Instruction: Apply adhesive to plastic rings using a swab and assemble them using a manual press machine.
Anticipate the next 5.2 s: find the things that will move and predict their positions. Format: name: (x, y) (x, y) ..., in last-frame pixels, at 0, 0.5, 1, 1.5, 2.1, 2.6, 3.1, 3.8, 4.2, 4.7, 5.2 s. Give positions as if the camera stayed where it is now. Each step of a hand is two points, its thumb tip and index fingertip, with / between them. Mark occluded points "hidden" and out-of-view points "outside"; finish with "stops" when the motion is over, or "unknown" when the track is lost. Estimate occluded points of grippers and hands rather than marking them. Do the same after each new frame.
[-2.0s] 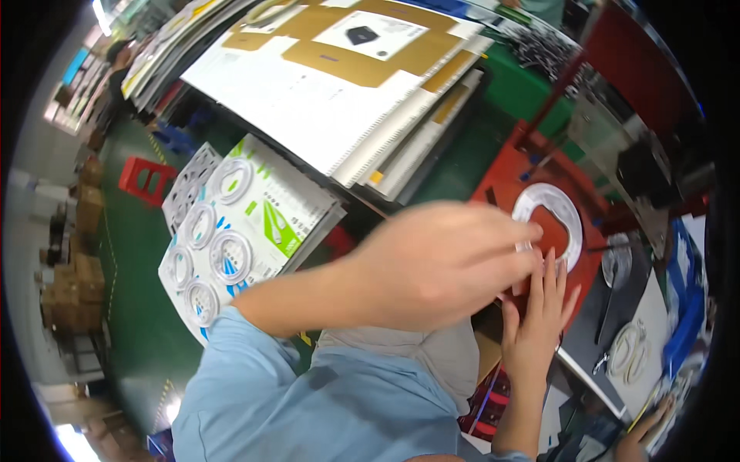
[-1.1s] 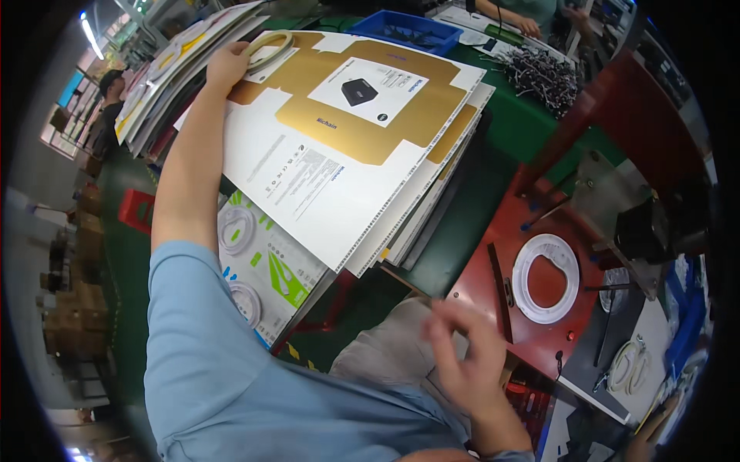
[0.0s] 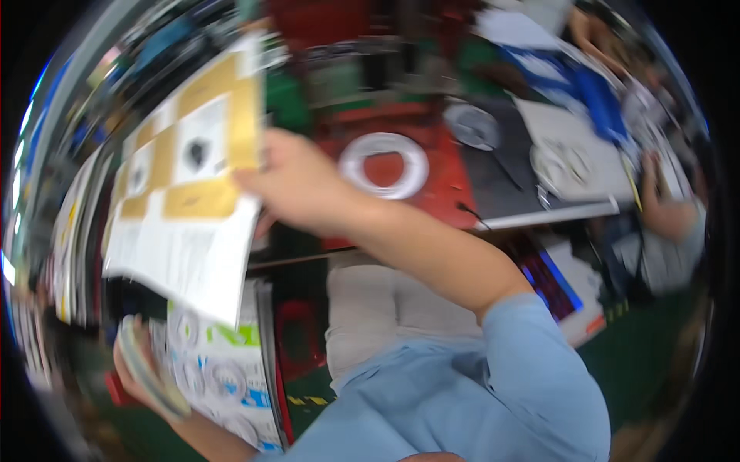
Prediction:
beige toothed ring with grey band: (150, 370) (291, 357) (395, 332) (416, 310) (452, 291) (432, 260) (416, 253) (418, 254) (424, 264) (444, 257) (427, 276)
white and gold printed cardboard sheet: (185, 185) (435, 227) (540, 336) (513, 283) stops
black-handled swab: (499, 162) (499, 162) (499, 162) (499, 162) (499, 162) (499, 162) (494, 129) (477, 128) (491, 133) (470, 196) (418, 211)
left hand: (137, 342)/(121, 324) (247, 321)/(242, 299) (375, 306)/(377, 286) (392, 291)/(383, 274) (406, 300)/(405, 278) (390, 278)/(384, 252) (377, 269)/(375, 247) (379, 271)/(373, 248) (378, 273)/(375, 247) (370, 243)/(378, 211) (354, 255)/(360, 227)
right hand: (231, 176)/(227, 162) (566, 301)/(562, 279) (559, 380)/(558, 378) (501, 282)/(497, 286) (455, 277)/(464, 260) (501, 170)/(485, 174) (503, 146)/(507, 146) (488, 135)/(491, 136) (506, 145)/(507, 145) (507, 211)/(500, 196) (482, 223)/(466, 205)

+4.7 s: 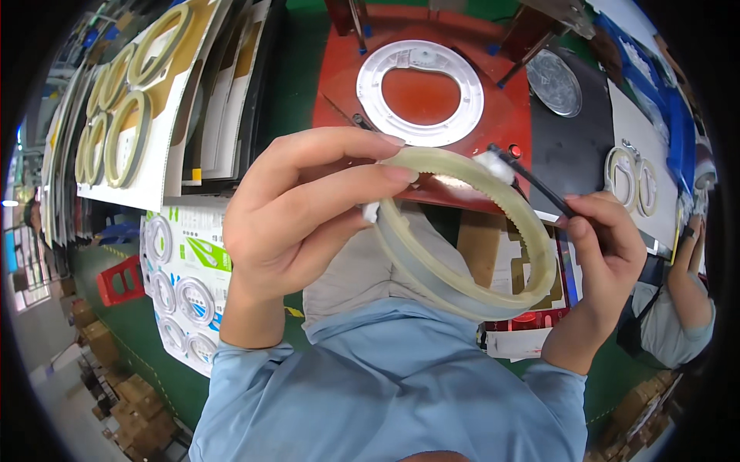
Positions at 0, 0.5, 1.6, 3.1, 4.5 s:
beige toothed ring with grey band: (465, 233) (436, 253) (419, 249) (435, 74) (436, 74)
black-handled swab: (534, 182) (454, 188) (579, 113) (568, 136) (568, 136)
left hand: (363, 209)/(386, 170) (335, 223)/(349, 190) (339, 254)/(353, 228) (391, 91)/(371, 90) (465, 115)/(455, 71)
right hand: (569, 221)/(569, 198) (537, 233)/(528, 202) (592, 149)/(587, 138) (429, 118)/(443, 102) unknown

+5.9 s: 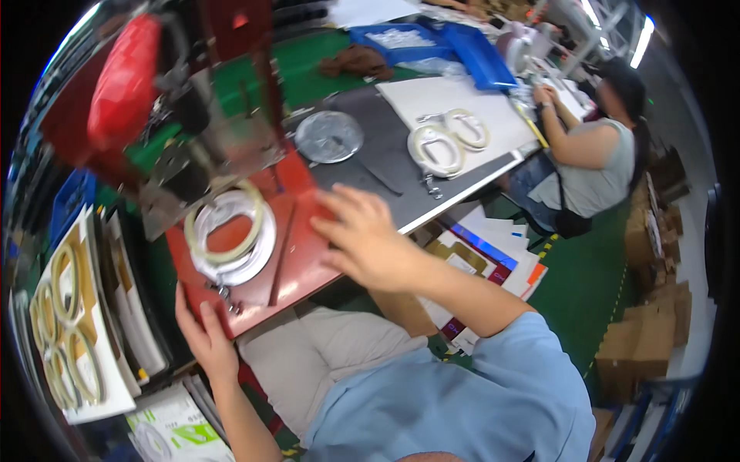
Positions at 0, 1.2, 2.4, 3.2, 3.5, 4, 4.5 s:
beige toothed ring with grey band: (225, 221) (241, 212) (246, 205) (252, 218) (255, 216) (260, 219) (258, 213)
left hand: (204, 302)/(182, 284) (236, 278)/(233, 271) (240, 295)/(231, 271) (216, 252)/(204, 249) (213, 240)/(207, 225) (212, 238)/(209, 224) (211, 231)/(212, 222)
right hand: (328, 255)/(321, 216) (272, 236)/(253, 232) (268, 244)/(252, 235) (258, 266)/(245, 256) (261, 266)/(245, 256) (255, 235)/(243, 200) (241, 221)/(247, 172)

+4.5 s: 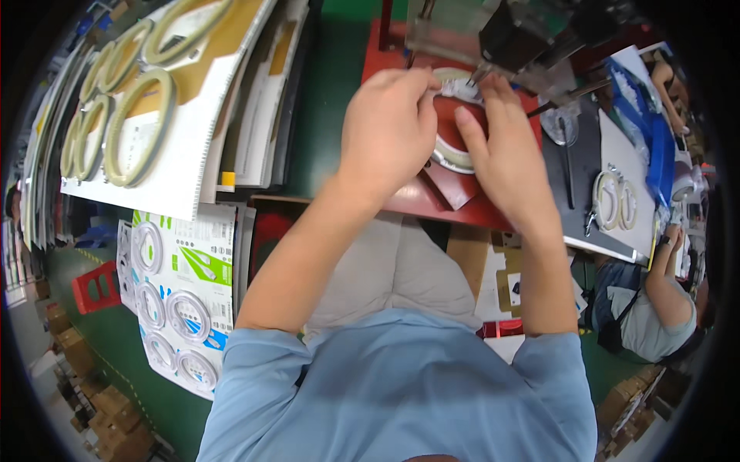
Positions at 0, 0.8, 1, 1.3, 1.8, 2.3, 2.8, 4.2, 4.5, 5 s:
white plastic ring housing: (457, 121) (460, 120) (458, 123) (465, 175) (609, 237) (633, 239) hidden (641, 241) stops
beige toothed ring with grey band: (458, 117) (467, 120) (464, 124) (442, 167) (646, 260) (639, 243) hidden (641, 241) stops
white plastic ring housing: (188, 318) (188, 318) (188, 318) (188, 318) (188, 318) (188, 318) (188, 318) (472, 131) (468, 126) (459, 123)
beige toothed ring with grey band: (140, 128) (140, 128) (140, 128) (140, 128) (140, 128) (140, 128) (140, 128) (140, 128) (140, 128) (157, 116)
left hand: (426, 96)/(433, 89) (425, 105)/(398, 86) (427, 106)/(410, 110) (388, 168)/(400, 144) (538, 257)/(544, 228) (442, 268)/(442, 258) (256, 257)/(255, 256) (469, 185)/(471, 163) (383, 146)/(402, 118) (130, 111)/(121, 107)

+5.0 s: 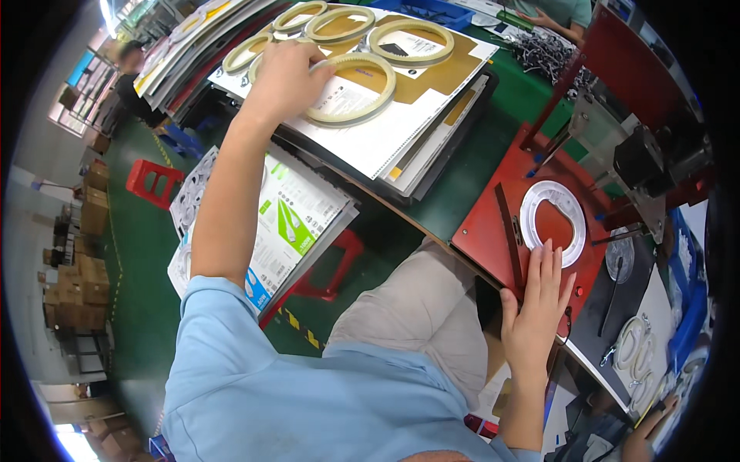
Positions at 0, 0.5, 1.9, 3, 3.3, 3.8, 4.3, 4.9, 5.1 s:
black-handled swab: (610, 300) (610, 300) (625, 257) (635, 286) (617, 306) (562, 291) (573, 349) (610, 326) (622, 286)
beige toothed ring with grey band: (347, 89) (468, 260) (509, 289) (534, 308) (560, 316) (531, 326) (523, 344) (524, 331) (521, 312)
left hand: (328, 69)/(318, 59) (446, 228)/(444, 200) (473, 282)/(489, 261) (492, 274)/(514, 249) (505, 264)/(541, 261) (476, 270)/(515, 263) (477, 309)/(512, 303) (471, 321)/(505, 314) (467, 281)/(505, 271)
right hand: (512, 287)/(536, 248) (492, 312)/(494, 263) (622, 271)/(623, 274) (632, 308)/(632, 307) (617, 336)/(617, 322) (577, 329)/(582, 308) (584, 398)/(593, 363) (615, 345)/(604, 336) (614, 303)/(616, 299)

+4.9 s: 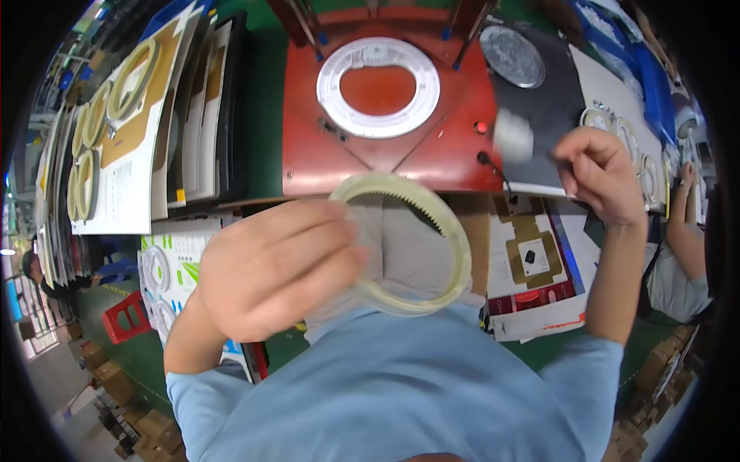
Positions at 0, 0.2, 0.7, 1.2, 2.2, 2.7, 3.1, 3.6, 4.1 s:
black-handled swab: (538, 148) (537, 83) (505, 77) (505, 77) (505, 77) (505, 77) (505, 77) (505, 77) hidden
beige toothed ring with grey band: (399, 244) (381, 223) (349, 150) (373, 66) (358, 65) (364, 57) (404, 58) (356, 61) (356, 61)
left hand: (331, 274)/(348, 248) (295, 238)/(303, 205) (299, 154)/(289, 128) (340, 77)/(320, 78) (400, 96)/(377, 62) (399, 88)/(371, 61) (435, 96)/(412, 62) (297, 149)/(286, 126) (320, 153)/(289, 125)
right hand: (574, 159)/(551, 157) (547, 107)/(547, 101) (520, 98)/(521, 90) (365, 122)/(365, 95) unknown

